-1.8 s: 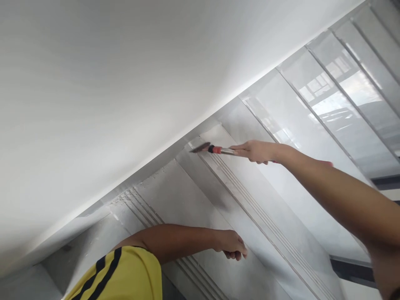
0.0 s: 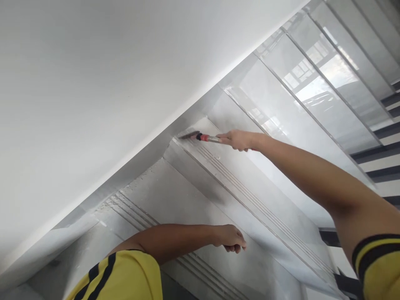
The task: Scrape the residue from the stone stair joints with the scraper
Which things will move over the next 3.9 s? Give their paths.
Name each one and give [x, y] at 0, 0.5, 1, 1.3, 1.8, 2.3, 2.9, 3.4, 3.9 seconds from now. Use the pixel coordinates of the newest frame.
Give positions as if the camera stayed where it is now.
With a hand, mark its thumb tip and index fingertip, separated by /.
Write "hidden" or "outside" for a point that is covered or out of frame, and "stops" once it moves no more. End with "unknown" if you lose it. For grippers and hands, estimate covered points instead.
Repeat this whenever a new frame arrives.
long scraper with red handle: [241, 144] [249, 148] [247, 155] [272, 185] [268, 179] [286, 202] [243, 166] [255, 167] [261, 164]
right hand: [221, 143]/[221, 137] [230, 149]/[229, 144] [230, 153]/[229, 147] [253, 177]/[250, 172] [250, 175]/[248, 169] [266, 193]/[262, 187] [223, 159]/[225, 153] [233, 155]/[235, 154] [237, 153]/[240, 153]

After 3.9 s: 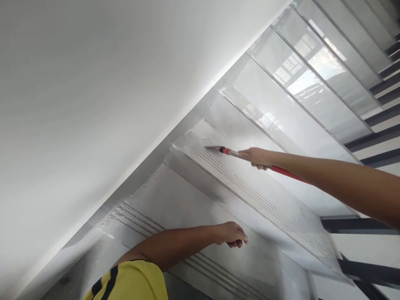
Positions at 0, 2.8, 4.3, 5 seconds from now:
long scraper with red handle: [261, 163] [313, 210] [316, 260] outside
left hand: [248, 242]/[247, 246] [255, 254]/[251, 258] [279, 287]/outside outside
right hand: [237, 154]/[239, 153] [276, 184]/[283, 195] [302, 239]/[297, 234] [358, 299]/[343, 290]

